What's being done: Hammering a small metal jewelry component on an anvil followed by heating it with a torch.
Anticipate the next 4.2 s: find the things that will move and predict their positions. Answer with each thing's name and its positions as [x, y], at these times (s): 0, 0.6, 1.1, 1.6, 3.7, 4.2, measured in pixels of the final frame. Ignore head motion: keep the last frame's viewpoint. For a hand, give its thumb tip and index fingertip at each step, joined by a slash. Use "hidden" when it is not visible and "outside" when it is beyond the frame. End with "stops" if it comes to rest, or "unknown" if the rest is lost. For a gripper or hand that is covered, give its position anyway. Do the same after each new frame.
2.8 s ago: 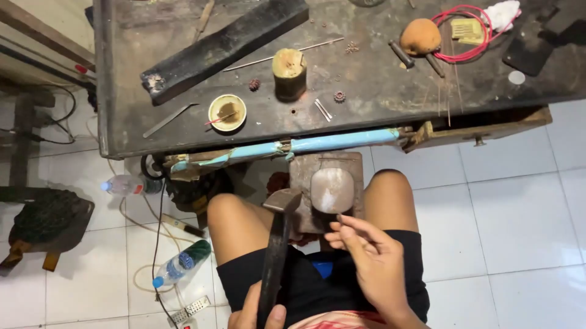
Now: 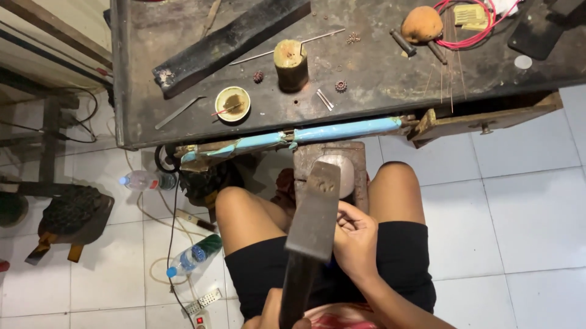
hammer with dark handle: [303, 259] [310, 232] hidden hidden hidden [309, 236]
left hand: [294, 313]/[293, 314] [305, 288]/[304, 291] unknown

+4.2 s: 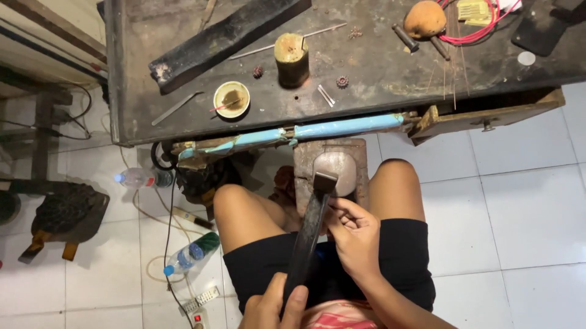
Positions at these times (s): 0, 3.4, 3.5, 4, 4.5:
hammer with dark handle: [309, 233] hidden [311, 238] [311, 241] [279, 235]
right hand: [325, 208]/[320, 202] [328, 209]/[327, 220] [327, 209]/[323, 212] [327, 207]/[326, 213] [326, 207]/[322, 199]

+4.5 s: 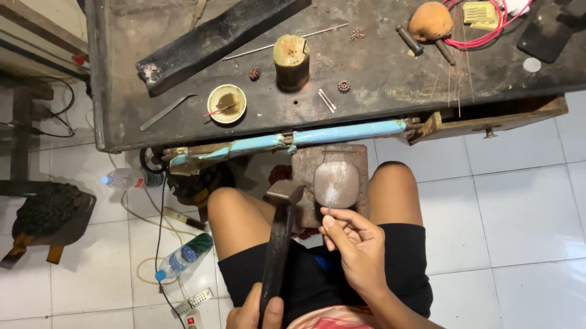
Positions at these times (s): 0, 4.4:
hammer with dark handle: [277, 247] [308, 251]
left hand: [275, 294]/[280, 311] [298, 307]/[300, 319]
right hand: [327, 220]/[322, 210] [329, 224]/[331, 243]

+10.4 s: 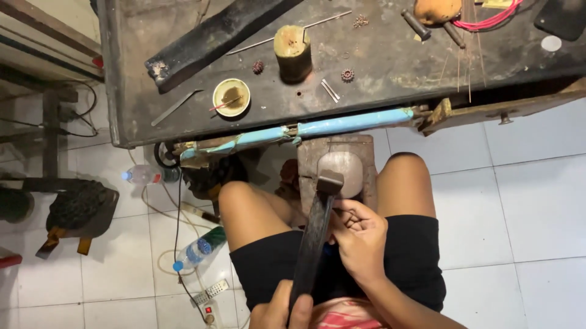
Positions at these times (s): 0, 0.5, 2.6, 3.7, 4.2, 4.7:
left hand: [304, 294]/[308, 304] [304, 306]/[311, 320] unknown
right hand: [327, 210]/[323, 209] [333, 215]/[340, 231] [330, 210]/[333, 222] [327, 210]/[321, 198] [331, 208]/[323, 218] [333, 210]/[329, 220]

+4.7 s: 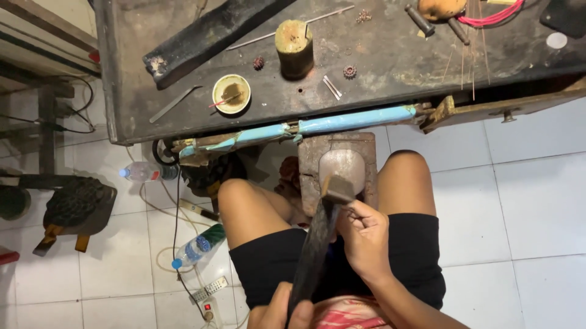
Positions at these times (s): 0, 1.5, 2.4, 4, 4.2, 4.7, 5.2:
hammer with dark handle: hidden [295, 227] [295, 229] [319, 184] stops
small metal pin: hidden [336, 190] [342, 196] [339, 85] [340, 83] [340, 83] [335, 83]
right hand: [335, 209]/[330, 219] [339, 201]/[346, 197] [348, 203]/[358, 190] [342, 98]/[348, 89] [348, 100]/[353, 84] [345, 105]/[350, 75] [340, 109]/[337, 83]

